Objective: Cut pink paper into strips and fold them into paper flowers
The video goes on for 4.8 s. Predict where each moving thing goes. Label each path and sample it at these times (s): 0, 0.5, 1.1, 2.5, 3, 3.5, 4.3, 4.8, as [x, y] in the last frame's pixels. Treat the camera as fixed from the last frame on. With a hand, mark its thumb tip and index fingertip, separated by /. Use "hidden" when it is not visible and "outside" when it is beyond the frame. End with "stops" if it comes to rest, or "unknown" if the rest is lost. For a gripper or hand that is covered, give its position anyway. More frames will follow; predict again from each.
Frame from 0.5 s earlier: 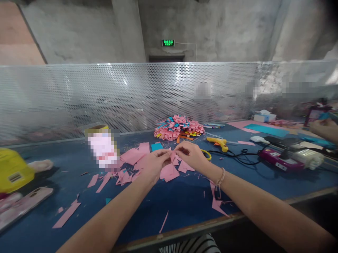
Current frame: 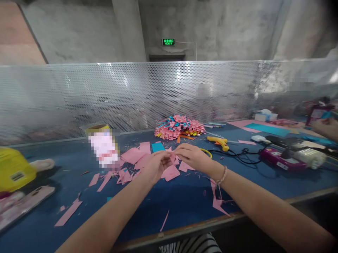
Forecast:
left hand: [170, 155]/[170, 154] [172, 153]/[172, 153] [174, 152]/[172, 151] [177, 156]/[175, 156] [177, 155]/[174, 157] [173, 152]/[170, 151] [177, 155]/[172, 155] [176, 156]/[173, 155]
right hand: [178, 156]/[172, 157] [180, 157]/[174, 158] [177, 150]/[175, 151] [177, 153]/[176, 151] [176, 153]/[175, 152] [176, 156]/[173, 155] [176, 151]/[178, 153] [177, 150]/[178, 152]

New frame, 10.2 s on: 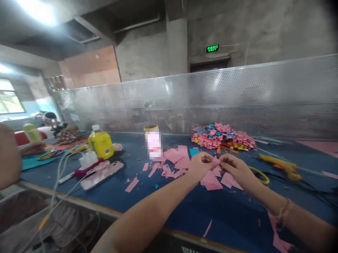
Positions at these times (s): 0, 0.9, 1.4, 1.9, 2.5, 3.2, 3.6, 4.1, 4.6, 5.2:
left hand: [221, 163]/[213, 161] [220, 161]/[216, 163] [221, 162]/[218, 163] [219, 158]/[217, 160] [216, 157]/[215, 159] [215, 162]/[214, 163] [223, 172]/[221, 173] [225, 171]/[219, 174] [221, 157]/[218, 164] [215, 153]/[214, 157]
right hand: [219, 163]/[219, 163] [221, 163]/[220, 162] [224, 162]/[221, 163] [224, 162]/[218, 161] [224, 164]/[215, 160] [231, 169]/[215, 168] [220, 169]/[225, 178] [222, 167]/[228, 180] [221, 163]/[228, 172] [221, 161]/[222, 167]

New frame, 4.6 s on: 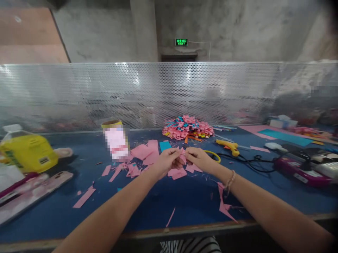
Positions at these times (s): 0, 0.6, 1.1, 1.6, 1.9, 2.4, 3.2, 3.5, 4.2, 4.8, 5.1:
small folded pink paper piece: [182, 154] [182, 152] [180, 148] [180, 150] [181, 150] [182, 153] [182, 152] [180, 151] [179, 149] [176, 147] [177, 147]
left hand: [184, 149]/[182, 156] [179, 146]/[179, 150] [181, 149]/[179, 146] [183, 151]/[179, 151] [183, 151]/[179, 151] [186, 156]/[180, 154] [186, 154]/[185, 157] [184, 152]/[183, 156] [183, 151]/[182, 154] [180, 148]/[179, 151] [180, 150]/[179, 152]
right hand: [185, 154]/[191, 162] [185, 152]/[186, 158] [185, 154]/[184, 154] [184, 153]/[184, 153] [185, 152]/[184, 153] [187, 156]/[186, 156] [188, 155]/[186, 155] [187, 154]/[185, 155] [187, 153]/[183, 153] [187, 155]/[179, 152] [188, 154]/[180, 152]

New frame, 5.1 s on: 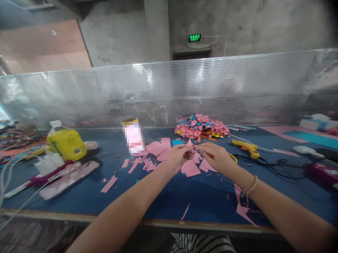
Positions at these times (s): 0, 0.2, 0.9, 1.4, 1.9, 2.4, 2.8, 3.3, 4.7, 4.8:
small folded pink paper piece: [191, 145] [191, 145] [192, 151] [195, 153] [197, 153] [198, 152] [196, 152] [196, 151] [198, 153] [198, 154]
left hand: [194, 148]/[193, 150] [194, 147]/[193, 150] [195, 153]/[193, 156] [200, 155]/[196, 159] [196, 155]/[195, 160] [197, 153]/[197, 160] [197, 149]/[195, 157] [196, 150]/[195, 157] [198, 154]/[198, 160] [199, 156]/[199, 162]
right hand: [202, 152]/[194, 150] [202, 153]/[193, 149] [209, 159]/[194, 158] [197, 155]/[202, 162] [198, 156]/[200, 164] [198, 155]/[203, 162] [200, 148]/[200, 156] [199, 155]/[200, 158] stops

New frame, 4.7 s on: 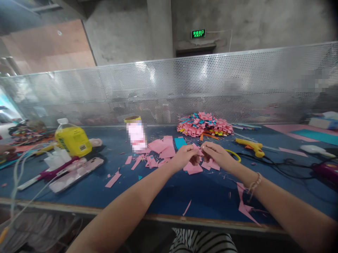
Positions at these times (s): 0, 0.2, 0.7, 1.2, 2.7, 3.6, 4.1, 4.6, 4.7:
small folded pink paper piece: [200, 151] [200, 152] [199, 151] [187, 142] stops
left hand: [200, 151]/[200, 158] [202, 154]/[201, 160] [199, 149]/[199, 150] [189, 140]/[188, 143] [188, 140]/[186, 141] [187, 142]/[187, 145] stops

